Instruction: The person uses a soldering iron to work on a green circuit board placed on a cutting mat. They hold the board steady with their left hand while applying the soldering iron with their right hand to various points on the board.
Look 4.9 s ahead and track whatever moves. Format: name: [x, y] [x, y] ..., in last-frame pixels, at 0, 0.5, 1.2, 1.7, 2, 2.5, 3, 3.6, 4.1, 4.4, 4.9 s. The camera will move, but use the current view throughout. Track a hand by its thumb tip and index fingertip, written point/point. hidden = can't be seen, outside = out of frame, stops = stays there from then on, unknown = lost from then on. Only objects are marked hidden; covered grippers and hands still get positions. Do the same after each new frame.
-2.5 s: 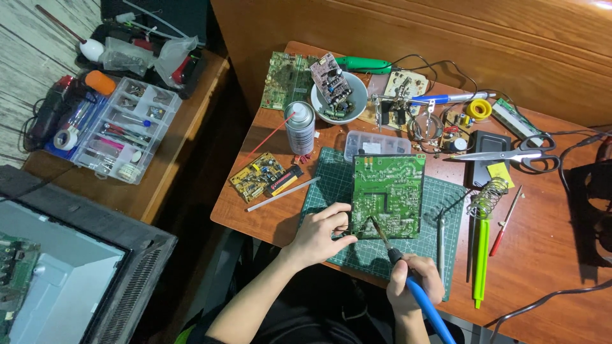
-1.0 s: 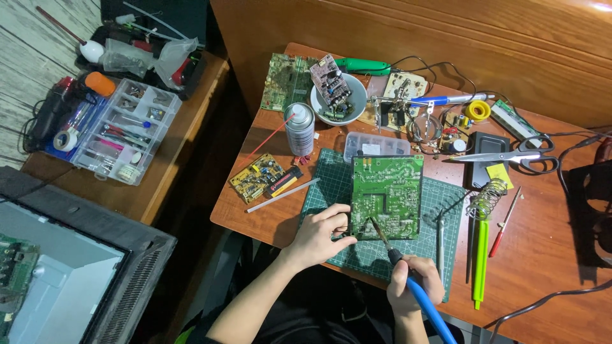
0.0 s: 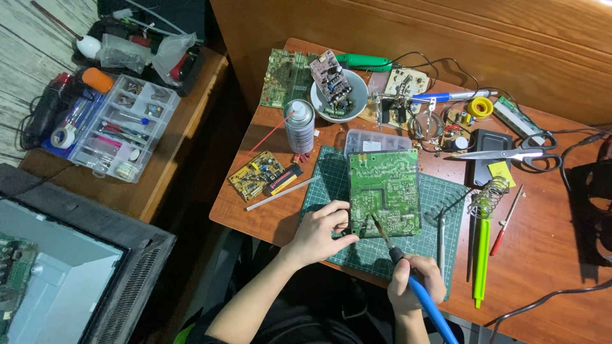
left hand: [357, 238]/[335, 233] [355, 235]/[343, 225] stops

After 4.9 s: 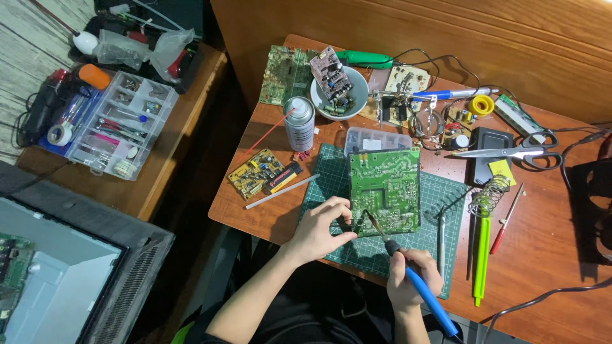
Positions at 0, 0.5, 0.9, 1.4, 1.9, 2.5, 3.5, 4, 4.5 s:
blue-handled soldering iron: [411, 273] [411, 273] [412, 274] [411, 274] [408, 273] [412, 276] [439, 305] [444, 310] [443, 311]
right hand: [400, 255]/[403, 255] [400, 255]/[404, 255] [401, 255]/[404, 255] [399, 256]/[403, 255] [399, 255]/[402, 256] [401, 256]/[403, 256] [439, 289]/[438, 291] [445, 293]/[441, 296] [443, 294]/[439, 298]

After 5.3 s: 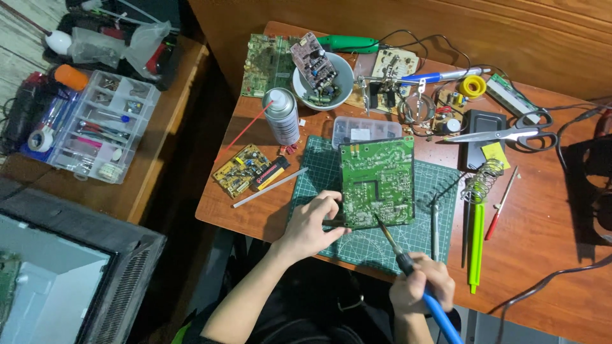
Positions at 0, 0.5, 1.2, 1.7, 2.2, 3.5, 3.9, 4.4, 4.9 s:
blue-handled soldering iron: [421, 286] [406, 273] [402, 269] [430, 284] [430, 283] [436, 289] stops
small black tweezers: [334, 223] [337, 228] [336, 220] [332, 218] [349, 227] hidden [376, 243] [369, 244] [368, 241]
left hand: [344, 231]/[328, 219] [345, 230]/[328, 230] [345, 230]/[328, 221] [348, 230]/[327, 221] [360, 239]/[343, 227] [361, 249]/[360, 239] [369, 252]/[371, 242] [363, 250]/[363, 242] [359, 247]/[362, 243]
right hand: [417, 270]/[414, 269] [399, 253]/[397, 255] [395, 251]/[394, 250] [429, 268]/[428, 268] [430, 269]/[429, 268] [437, 277]/[435, 272] stops

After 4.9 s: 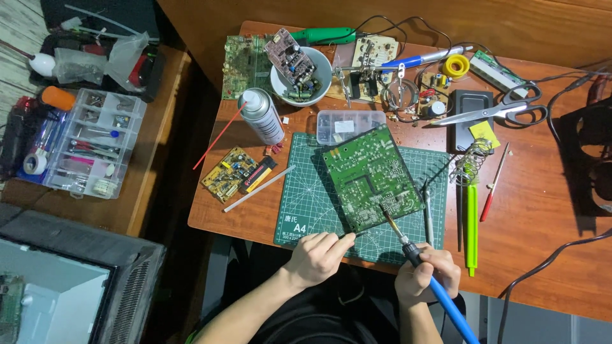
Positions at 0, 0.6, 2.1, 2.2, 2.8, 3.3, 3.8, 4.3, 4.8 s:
blue-handled soldering iron: [428, 277] [429, 276] [414, 262] [411, 262] [409, 263] [409, 264] [407, 263] stops
left hand: [351, 241]/[353, 236] [352, 240]/[352, 235] [332, 210]/[332, 203] stops
right hand: [428, 264]/[426, 260] [425, 264]/[425, 257] [405, 243]/[407, 243] [402, 242]/[404, 242] [401, 243]/[401, 243] [400, 243]/[400, 243] [399, 243]/[398, 244] [396, 241]/[395, 244] [392, 243]/[392, 245]

